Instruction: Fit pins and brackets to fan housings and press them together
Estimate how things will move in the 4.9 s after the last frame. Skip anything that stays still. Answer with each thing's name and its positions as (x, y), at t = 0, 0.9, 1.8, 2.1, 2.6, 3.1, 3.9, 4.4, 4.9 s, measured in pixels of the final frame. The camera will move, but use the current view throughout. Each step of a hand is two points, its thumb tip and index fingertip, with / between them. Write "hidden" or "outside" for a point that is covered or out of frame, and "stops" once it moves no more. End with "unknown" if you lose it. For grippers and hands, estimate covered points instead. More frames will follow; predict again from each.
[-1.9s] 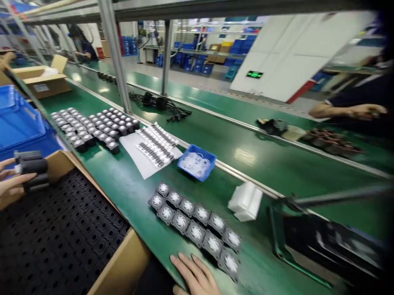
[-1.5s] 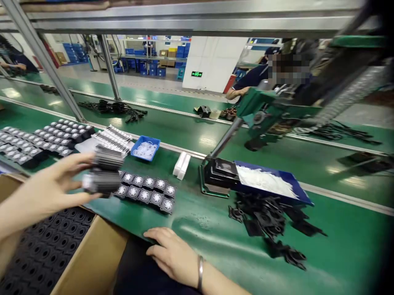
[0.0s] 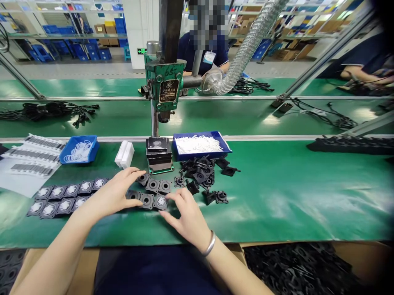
bunch of black fan housings: (150, 193) (155, 195) (159, 195) (156, 196) stops
bunch of white sealing rings: hidden hidden hidden hidden hidden (76, 158) (123, 167) (148, 186) (136, 185)
left hand: (142, 201)/(147, 173) (156, 209)/(157, 177) (159, 210)/(152, 171) (153, 212)/(149, 174) (77, 157)/(73, 155) (80, 163)/(74, 162) (125, 167)/(121, 170) (154, 188)/(151, 187) (142, 181)/(141, 178)
right hand: (163, 211)/(166, 197) (164, 215)/(168, 183) (159, 210)/(158, 180) (163, 205)/(163, 180) unknown

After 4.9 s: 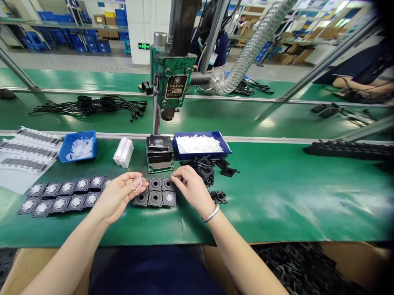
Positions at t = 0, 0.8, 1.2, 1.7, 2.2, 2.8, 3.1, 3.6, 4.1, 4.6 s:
bunch of white sealing rings: (135, 184) (129, 222) (141, 242) (145, 226) hidden hidden hidden hidden hidden hidden
white sealing ring: hidden hidden hidden (191, 228) (169, 184) (168, 183) (166, 184) hidden hidden hidden
left hand: (143, 180)/(140, 176) (140, 218)/(140, 215) (151, 241)/(150, 230) (152, 219)/(155, 222) (148, 195)/(164, 186) (153, 196)/(163, 187) (154, 187)/(165, 180) (153, 191)/(161, 185) (134, 194)/(147, 184) (136, 198)/(149, 190)
right hand: (174, 177)/(172, 178) (186, 250)/(181, 246) (177, 239)/(176, 231) (193, 236)/(192, 239) (175, 186)/(172, 182) (174, 185)/(168, 180) (178, 184)/(171, 178) (156, 195)/(157, 197) (156, 181)/(159, 185) (158, 180)/(158, 181)

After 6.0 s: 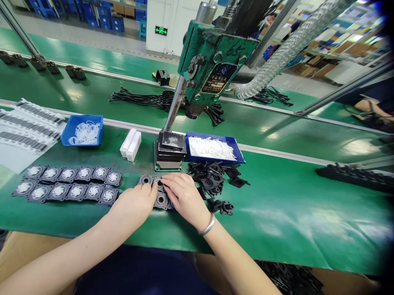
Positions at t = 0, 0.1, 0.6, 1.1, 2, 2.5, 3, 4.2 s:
left hand: (140, 196)/(155, 184) (140, 195)/(155, 184) (140, 196)/(156, 184) (147, 188)/(160, 176) (136, 200)/(150, 190) (139, 199)/(152, 191) (147, 196)/(157, 176) (155, 218)/(166, 214)
right hand: (166, 187)/(159, 182) (166, 187)/(160, 182) (166, 186)/(160, 180) (166, 188)/(162, 181) (149, 177)/(150, 177) (158, 185)/(151, 180) (146, 205)/(147, 200) (173, 200)/(163, 196)

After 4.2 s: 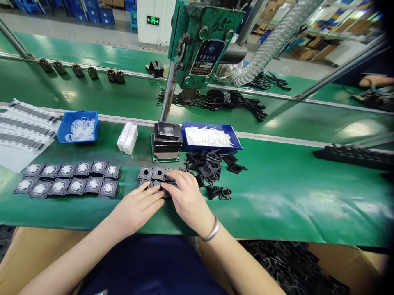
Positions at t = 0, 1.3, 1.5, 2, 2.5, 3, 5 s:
bunch of white impeller rotors: (31, 144) (31, 144) (31, 144) (31, 144) (31, 144) (31, 144) outside
left hand: (154, 206)/(165, 202) (138, 203)/(146, 194) (139, 208)/(151, 199) (141, 201)/(152, 191) (160, 200)/(163, 166) (154, 196)/(159, 164) (24, 141)/(15, 139)
right hand: (171, 188)/(162, 185) (156, 188)/(151, 184) (156, 192)/(151, 187) (162, 196)/(162, 179) (162, 206)/(163, 167) (158, 200)/(158, 165) (166, 215)/(156, 215)

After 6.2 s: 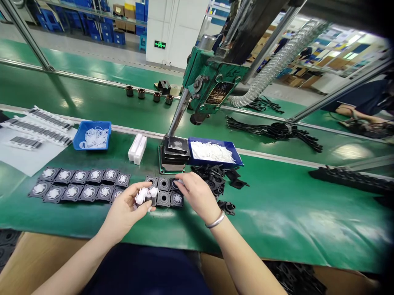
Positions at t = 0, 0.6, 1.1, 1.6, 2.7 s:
bunch of white impeller rotors: (147, 196) (139, 190) (140, 193) (122, 191) (148, 204)
left hand: (154, 201)/(152, 185) (147, 196)/(142, 186) (149, 197)/(145, 188) (132, 195)/(128, 185) (150, 209)/(150, 198)
right hand: (177, 182)/(174, 179) (167, 181)/(165, 179) (151, 201)/(151, 186) (149, 183)/(147, 179) (152, 214)/(150, 192)

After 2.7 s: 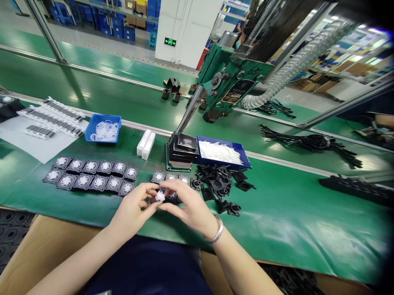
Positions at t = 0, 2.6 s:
left hand: (159, 202)/(159, 191) (226, 152)/(221, 146)
right hand: (161, 207)/(160, 186) (223, 149)/(224, 154)

